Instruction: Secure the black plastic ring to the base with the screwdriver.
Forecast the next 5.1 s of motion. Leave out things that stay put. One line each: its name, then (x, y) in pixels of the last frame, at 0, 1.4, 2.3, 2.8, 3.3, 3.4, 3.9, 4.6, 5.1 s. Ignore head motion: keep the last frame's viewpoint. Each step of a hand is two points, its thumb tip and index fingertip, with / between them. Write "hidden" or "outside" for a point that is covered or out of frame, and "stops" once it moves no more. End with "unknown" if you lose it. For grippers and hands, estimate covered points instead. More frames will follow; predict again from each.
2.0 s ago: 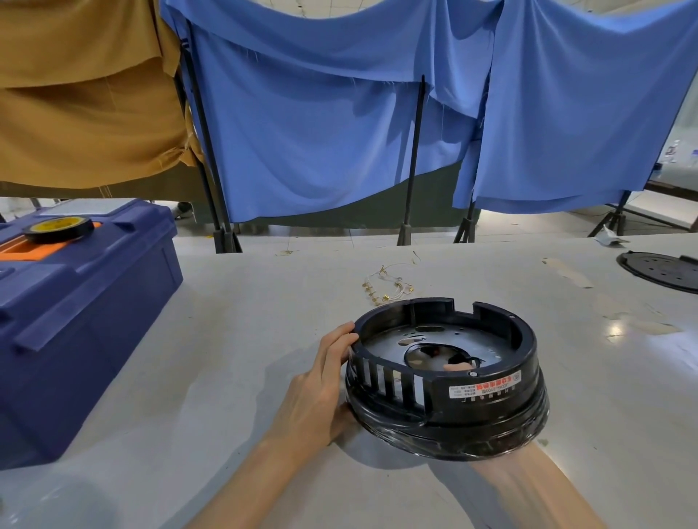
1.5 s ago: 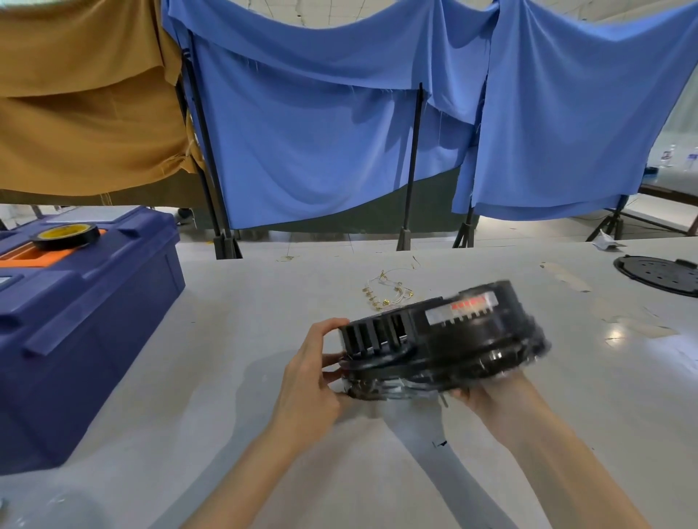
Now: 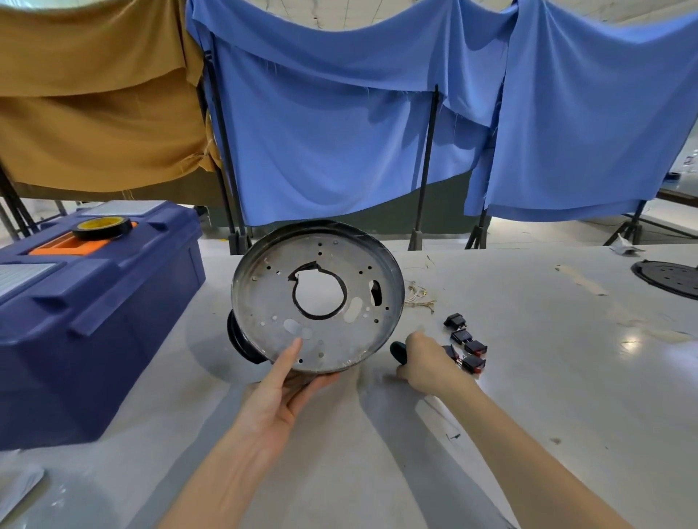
round metal base with black plastic ring: (316, 297) (393, 366) stops
teal-handled screwdriver: (401, 353) (394, 368) (367, 360) (357, 364) (346, 364) (348, 363) (362, 357) (365, 353) (360, 356)
small silver screw: hidden (351, 373) (343, 393) (341, 393) (332, 386) (327, 386) (331, 374) (345, 394) (339, 394)
left hand: (303, 341)/(313, 350) (345, 361)/(357, 412) (347, 365)/(360, 412) (345, 369)/(359, 414) (338, 366)/(357, 416) (336, 368)/(352, 417) (338, 366)/(352, 418) (347, 384)/(352, 423) (340, 373)/(352, 417)
right hand: (405, 367)/(414, 359) (347, 365)/(348, 363) (349, 377)/(350, 377) (345, 378)/(356, 378) (342, 379)/(349, 380) (339, 380)/(348, 380) (336, 378)/(342, 379) (348, 377)/(357, 383) (335, 388)/(343, 388)

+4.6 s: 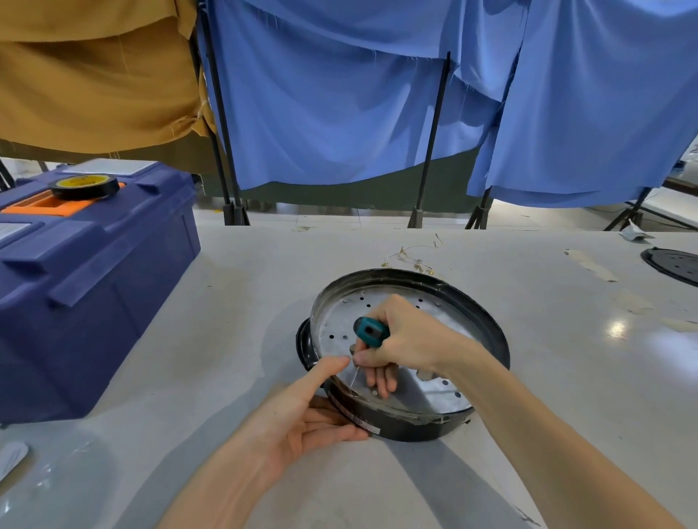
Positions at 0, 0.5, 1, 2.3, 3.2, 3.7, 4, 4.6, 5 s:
teal-handled screwdriver: (375, 334) (371, 337) (358, 330) (370, 362) (452, 254) (417, 300) (414, 303) (389, 302) (375, 307)
left hand: (358, 367)/(359, 406) (350, 355)/(359, 400) (342, 345)/(358, 403) (351, 365)/(365, 414) (360, 370)/(372, 413) (362, 370)/(372, 408) (362, 369)/(372, 406) (358, 368)/(368, 411) (358, 368)/(370, 414)
right hand: (356, 359)/(367, 365) (344, 370)/(352, 370) (338, 365)/(346, 366) (366, 369)/(365, 365) (439, 209)/(418, 238) (402, 261)/(402, 298) (398, 262)/(398, 298) (377, 257)/(356, 277) (365, 271)/(359, 260)

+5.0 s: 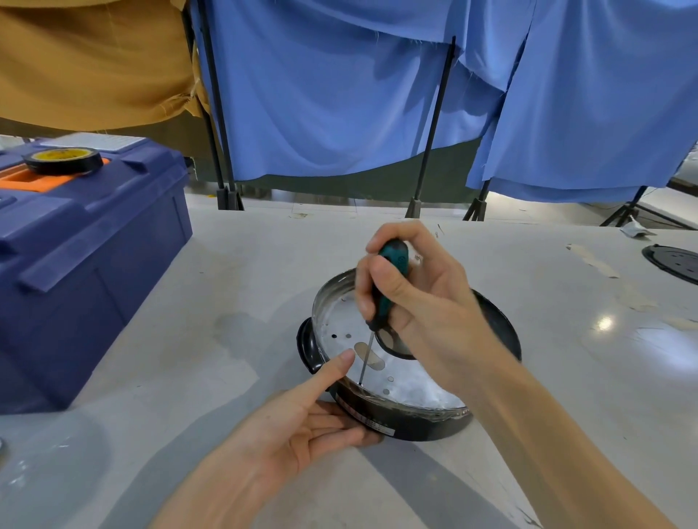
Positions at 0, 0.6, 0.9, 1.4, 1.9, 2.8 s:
teal-handled screwdriver: (383, 300) (369, 306) (388, 305) (377, 304) stops
left hand: (360, 364)/(370, 412) (360, 365)/(370, 406) (363, 368)/(369, 407) (364, 372)/(370, 414) (363, 367)/(369, 407) (370, 383)/(368, 419)
right hand: (373, 260)/(366, 249) (381, 263)/(344, 257) (408, 252)/(356, 260) (406, 250)/(344, 251) (377, 263)/(358, 259) (383, 268)/(353, 256)

